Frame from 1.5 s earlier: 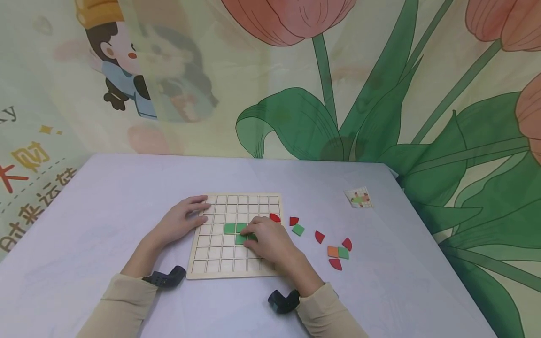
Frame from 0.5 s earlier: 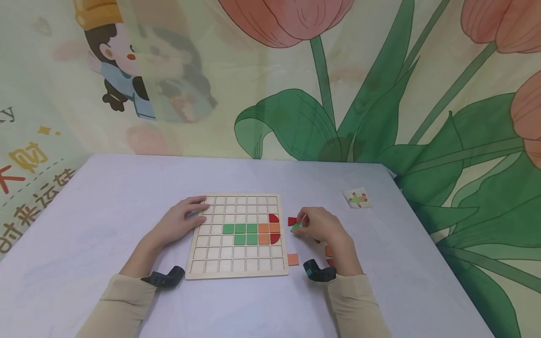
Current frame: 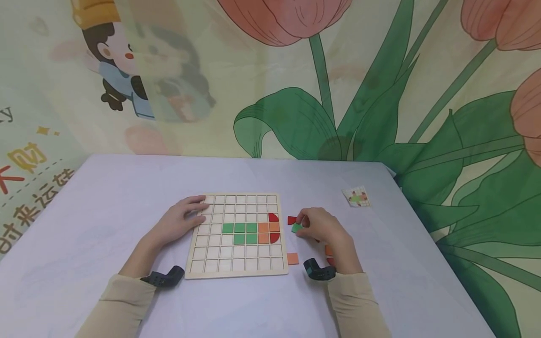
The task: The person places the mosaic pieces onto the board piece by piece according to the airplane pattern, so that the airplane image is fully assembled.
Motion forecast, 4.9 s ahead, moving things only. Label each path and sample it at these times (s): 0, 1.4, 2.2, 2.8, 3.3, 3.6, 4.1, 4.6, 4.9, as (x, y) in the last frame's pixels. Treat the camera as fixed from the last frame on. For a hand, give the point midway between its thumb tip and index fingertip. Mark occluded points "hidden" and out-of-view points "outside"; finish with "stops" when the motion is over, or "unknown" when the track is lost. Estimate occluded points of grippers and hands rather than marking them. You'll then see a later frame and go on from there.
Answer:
green square tile: (297, 228) (296, 227) (288, 223) (279, 224) (268, 227) (261, 229) (252, 235) (246, 237) (239, 239)
right hand: (295, 231) (297, 231) (289, 227) (280, 228) (268, 231) (262, 232) (251, 237) (243, 239) (238, 242)

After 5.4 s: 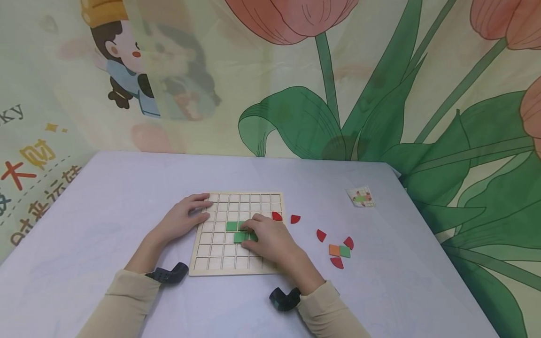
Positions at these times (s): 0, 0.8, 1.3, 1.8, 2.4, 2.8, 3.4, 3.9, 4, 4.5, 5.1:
green square tile: (345, 252) (345, 252) (345, 252) (345, 252) (345, 252) (345, 252) (345, 252) (343, 251) (342, 250) (331, 228) (318, 216)
right hand: (239, 239) (239, 246) (236, 247) (235, 247) (240, 238) (262, 221) (327, 208) (336, 230) (336, 228) (330, 214) (313, 214)

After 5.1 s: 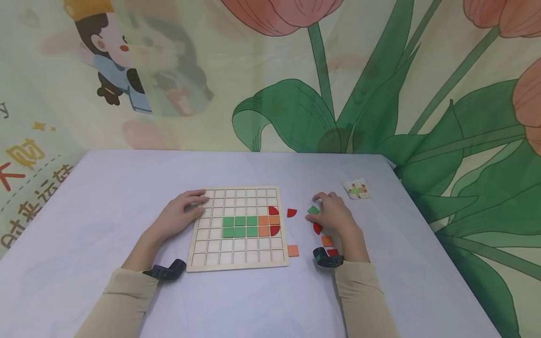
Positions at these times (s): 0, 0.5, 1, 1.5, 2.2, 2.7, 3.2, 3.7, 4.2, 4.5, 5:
green square tile: (314, 210) (308, 212) (306, 212) (305, 211) (305, 209) (300, 208) (288, 209) (277, 212) (263, 219) (255, 223) (242, 230)
right hand: (310, 208) (302, 209) (306, 214) (305, 213) (305, 212) (299, 210) (287, 212) (275, 216) (262, 221) (254, 225) (241, 233)

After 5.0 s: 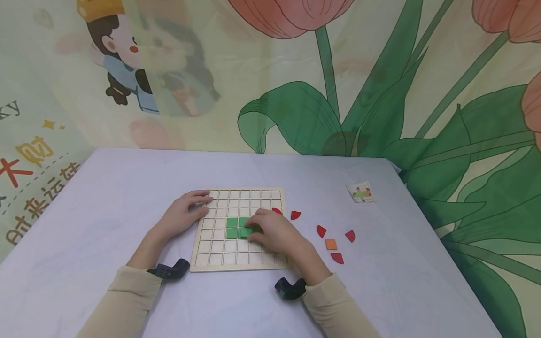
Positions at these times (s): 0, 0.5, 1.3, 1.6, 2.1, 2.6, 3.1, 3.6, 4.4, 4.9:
green square tile: (246, 231) (236, 233) (241, 232) (238, 231) (234, 235) (230, 234) (222, 233) stops
right hand: (245, 234) (235, 236) (240, 234) (238, 233) (235, 237) (232, 242) (225, 244) stops

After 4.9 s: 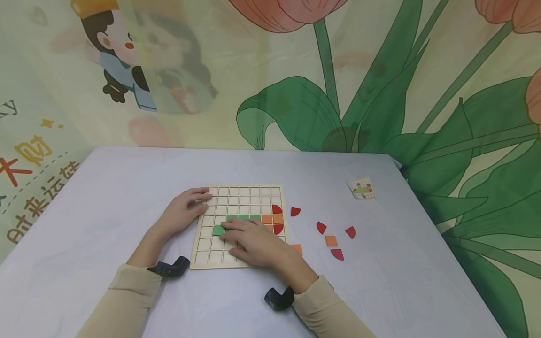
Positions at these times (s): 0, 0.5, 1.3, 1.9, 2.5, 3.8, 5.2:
right hand: (222, 244) (221, 245) (228, 238) (274, 206) (293, 210) (289, 215) (282, 201)

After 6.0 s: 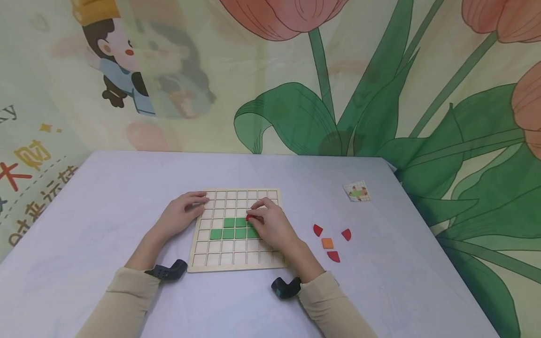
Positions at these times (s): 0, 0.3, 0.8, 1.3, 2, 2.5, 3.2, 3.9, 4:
red quarter-circle tile: (249, 217) (243, 222) (239, 226) (238, 226) (239, 225) (234, 227) (229, 224) (220, 224) (218, 224)
right hand: (246, 217) (240, 221) (237, 227) (237, 230) (244, 234) (238, 231) (232, 233) (223, 234) (221, 235)

